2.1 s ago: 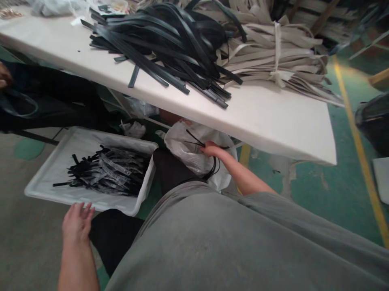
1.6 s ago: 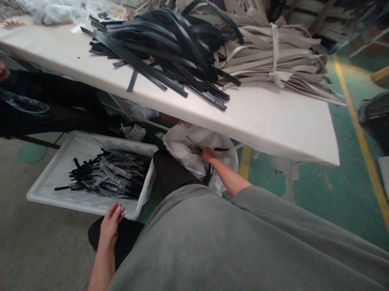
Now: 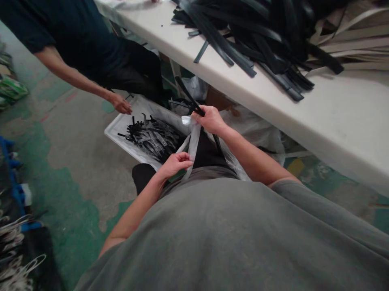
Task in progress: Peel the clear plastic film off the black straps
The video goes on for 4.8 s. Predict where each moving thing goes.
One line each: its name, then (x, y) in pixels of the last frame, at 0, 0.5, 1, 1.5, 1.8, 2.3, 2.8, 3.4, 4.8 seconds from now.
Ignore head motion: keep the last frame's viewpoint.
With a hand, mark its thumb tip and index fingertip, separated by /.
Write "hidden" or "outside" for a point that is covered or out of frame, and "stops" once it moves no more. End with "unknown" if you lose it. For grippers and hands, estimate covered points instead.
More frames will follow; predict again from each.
bunch of black straps: (199, 112) (167, 121) (163, 120) (161, 125) (158, 122) (155, 128) (152, 129) (158, 135) (171, 140)
clear plastic film sleeve: (193, 141) (174, 143) (152, 138) (155, 141) (156, 141) (162, 147) (167, 152) (157, 156) (145, 157)
left hand: (193, 164)/(190, 162) (174, 161)/(171, 150) (152, 146)/(154, 147) (156, 148)/(155, 145) (164, 151)/(168, 152) (163, 150)/(164, 147) (176, 163)/(179, 161) (159, 158)/(159, 161) (146, 155)/(149, 158)
right hand: (193, 115)/(193, 118) (162, 127)/(165, 128) (158, 133)/(155, 132) (155, 139)/(150, 133) (152, 132)/(153, 134) (152, 134)/(156, 134) (149, 134)/(152, 135) (151, 141)/(157, 141) (165, 149)/(171, 150)

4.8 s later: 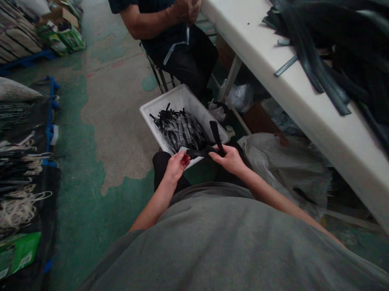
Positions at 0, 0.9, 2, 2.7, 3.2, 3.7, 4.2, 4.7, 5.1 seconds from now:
bunch of black straps: (219, 147) (215, 155) (220, 154) (235, 153) (229, 154) (244, 145) (216, 159) (251, 173) (254, 139)
clear plastic film sleeve: (182, 151) (188, 151) (184, 149) (190, 150) (194, 149) (198, 151) (199, 149) (207, 162) (205, 185)
black strap: (198, 153) (200, 153) (202, 151) (209, 154) (210, 154) (213, 155) (202, 153) (207, 162) (200, 180)
left hand: (185, 149)/(185, 153) (204, 156)/(202, 158) (206, 155)/(203, 157) (202, 153)/(198, 154) (206, 156)/(202, 157) (204, 154)/(200, 157) (210, 158)/(207, 158) (175, 123)/(182, 122) (189, 132)/(191, 130)
right hand: (211, 153)/(214, 156) (210, 157)/(215, 162) (220, 159)/(221, 160) (226, 157)/(229, 157) (222, 157)/(223, 157) (227, 150)/(229, 151) (216, 162)/(210, 159) (240, 181)/(244, 184) (235, 147)/(225, 146)

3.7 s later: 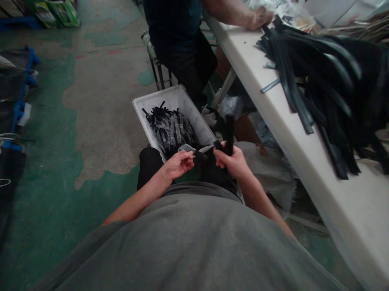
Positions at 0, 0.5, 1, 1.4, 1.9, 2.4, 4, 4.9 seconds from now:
bunch of black straps: (229, 147) (203, 157) (231, 173) (238, 142) (225, 122) (257, 134) (258, 202) (287, 176)
clear plastic film sleeve: (187, 149) (188, 147) (194, 160) (190, 181) (191, 184) (205, 163) hidden hidden
black strap: (201, 154) (190, 151) (194, 160) (185, 177) (190, 184) (214, 152) hidden hidden
left hand: (192, 152)/(188, 154) (197, 156)/(194, 156) (168, 120)/(175, 120) (181, 129)/(182, 128) (193, 153)/(196, 153) (206, 168)/(204, 170) (186, 162)/(184, 158) (255, 182)/(255, 172)
right hand: (213, 151)/(215, 151) (202, 160)/(197, 157) (221, 179)/(224, 183) (221, 148)/(212, 146) (208, 126)/(206, 123) (231, 135)/(231, 138) (251, 179)/(252, 178) (275, 173)/(272, 176)

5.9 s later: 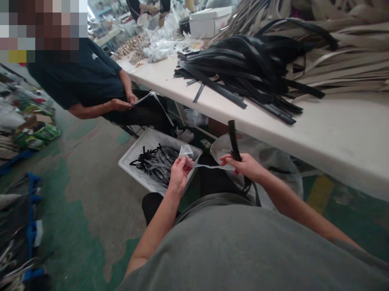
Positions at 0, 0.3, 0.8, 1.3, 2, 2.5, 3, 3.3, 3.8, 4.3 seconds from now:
bunch of black straps: (236, 155) (196, 152) (176, 158) (169, 156) (185, 164) (178, 167) (182, 160) (179, 163) (188, 174) (187, 172)
clear plastic film sleeve: (191, 158) (179, 160) (166, 165) (166, 171) (161, 174) (167, 174) (164, 176) stops
left hand: (186, 157)/(186, 159) (176, 164)/(178, 166) (159, 161)/(162, 158) (169, 174)/(171, 173) (158, 170)/(158, 172) (167, 172)/(168, 172) (166, 172)/(166, 175) (167, 172)/(167, 173) (164, 172)/(164, 175) (166, 172)/(166, 176)
right hand: (224, 159)/(220, 160) (187, 154)/(186, 158) (169, 169)/(175, 168) (162, 166)/(169, 166) (176, 174)/(183, 173) (171, 177)/(175, 177) (176, 166)/(174, 164) (175, 166)/(173, 162) (182, 177)/(186, 182) (181, 176)/(187, 180)

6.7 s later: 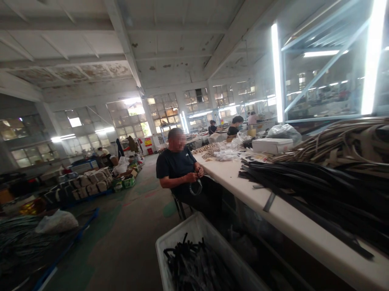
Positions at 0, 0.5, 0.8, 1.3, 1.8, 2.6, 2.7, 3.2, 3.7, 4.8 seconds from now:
bunch of black straps: hidden hidden hidden outside outside outside outside (246, 266) (232, 290) outside
clear plastic film sleeve: hidden hidden hidden outside outside outside outside outside outside (195, 274)
black strap: hidden hidden hidden outside outside outside outside outside outside (195, 274)
left hand: (192, 162)/(200, 162) (193, 157)/(198, 155) (190, 183)/(201, 179) outside outside (181, 262)/(189, 259) (179, 256)/(183, 252) outside outside (193, 250)/(188, 246)

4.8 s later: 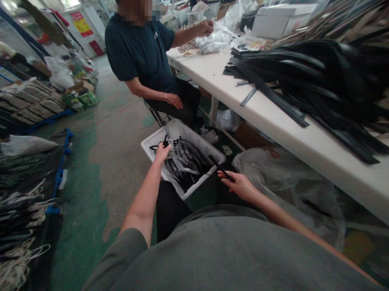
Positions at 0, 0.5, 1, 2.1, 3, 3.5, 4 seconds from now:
bunch of black straps: (226, 175) (245, 180) (316, 201) (322, 220) (262, 169) (208, 162) (206, 162)
clear plastic film sleeve: hidden hidden hidden hidden (255, 178) (208, 174) (201, 177)
right hand: (222, 181)/(218, 174) (235, 185)/(231, 184) (306, 204)/(301, 204) (310, 201)/(311, 208) (251, 170)/(253, 175) (207, 165)/(210, 167) (203, 167)/(206, 169)

